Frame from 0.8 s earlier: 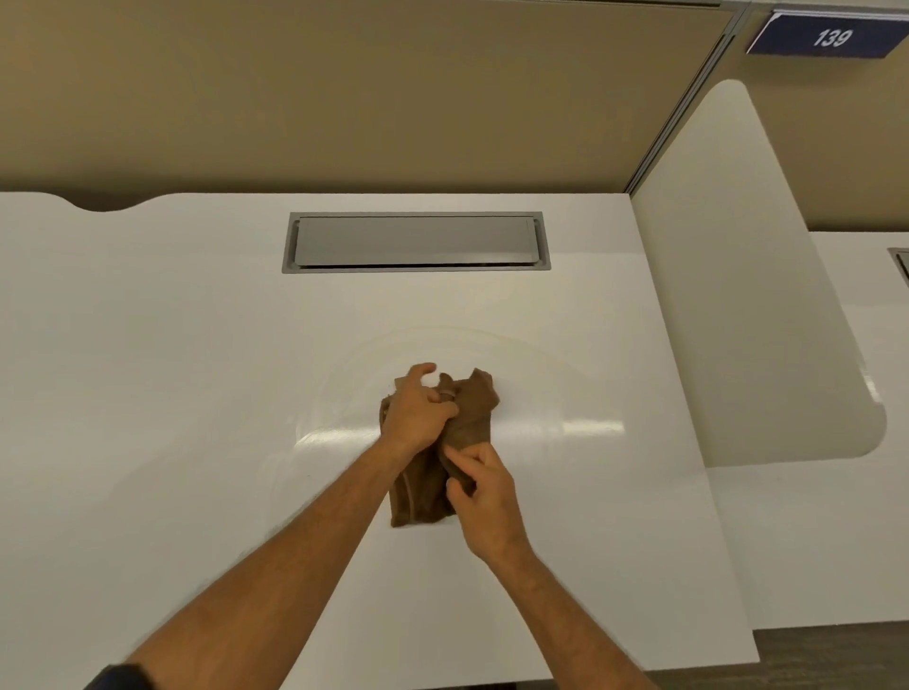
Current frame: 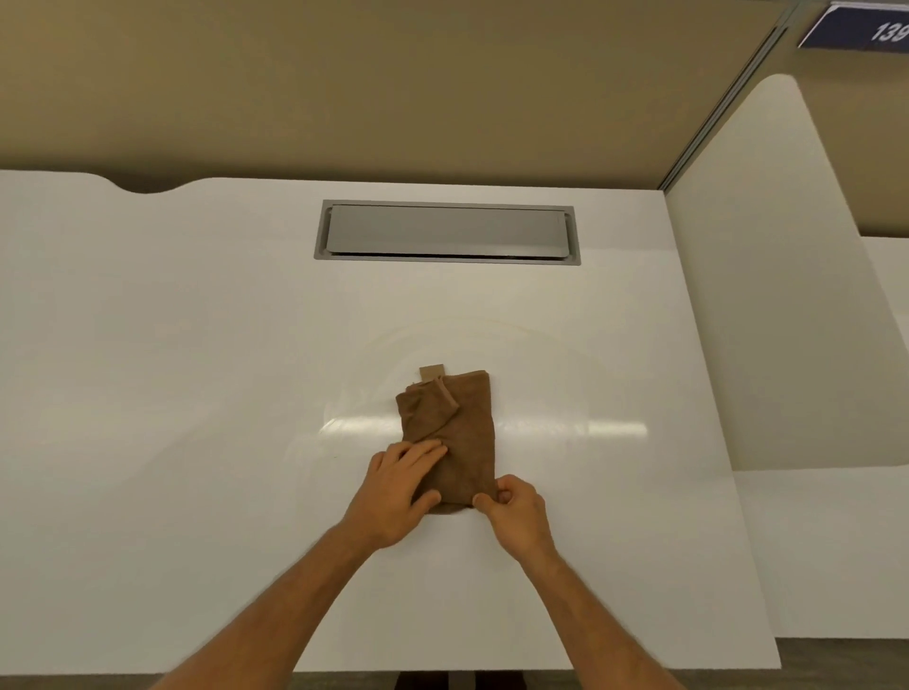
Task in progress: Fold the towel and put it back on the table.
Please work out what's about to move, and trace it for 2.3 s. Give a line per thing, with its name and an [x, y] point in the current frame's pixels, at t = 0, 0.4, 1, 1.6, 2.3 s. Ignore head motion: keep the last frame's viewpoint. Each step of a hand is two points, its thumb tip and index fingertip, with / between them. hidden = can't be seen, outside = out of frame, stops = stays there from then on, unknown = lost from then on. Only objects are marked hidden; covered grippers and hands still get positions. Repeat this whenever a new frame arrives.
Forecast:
brown towel: [452, 440] [449, 443] [447, 416] [468, 413] [664, 345]
left hand: [442, 493]/[444, 447] [435, 465]/[413, 413] [420, 400]/[424, 373] [439, 416]/[423, 411] [629, 321]/[639, 305]
right hand: [476, 497]/[486, 499] [479, 497]/[486, 503] [491, 394]/[480, 398] [495, 419]/[500, 414] [668, 382]/[682, 376]

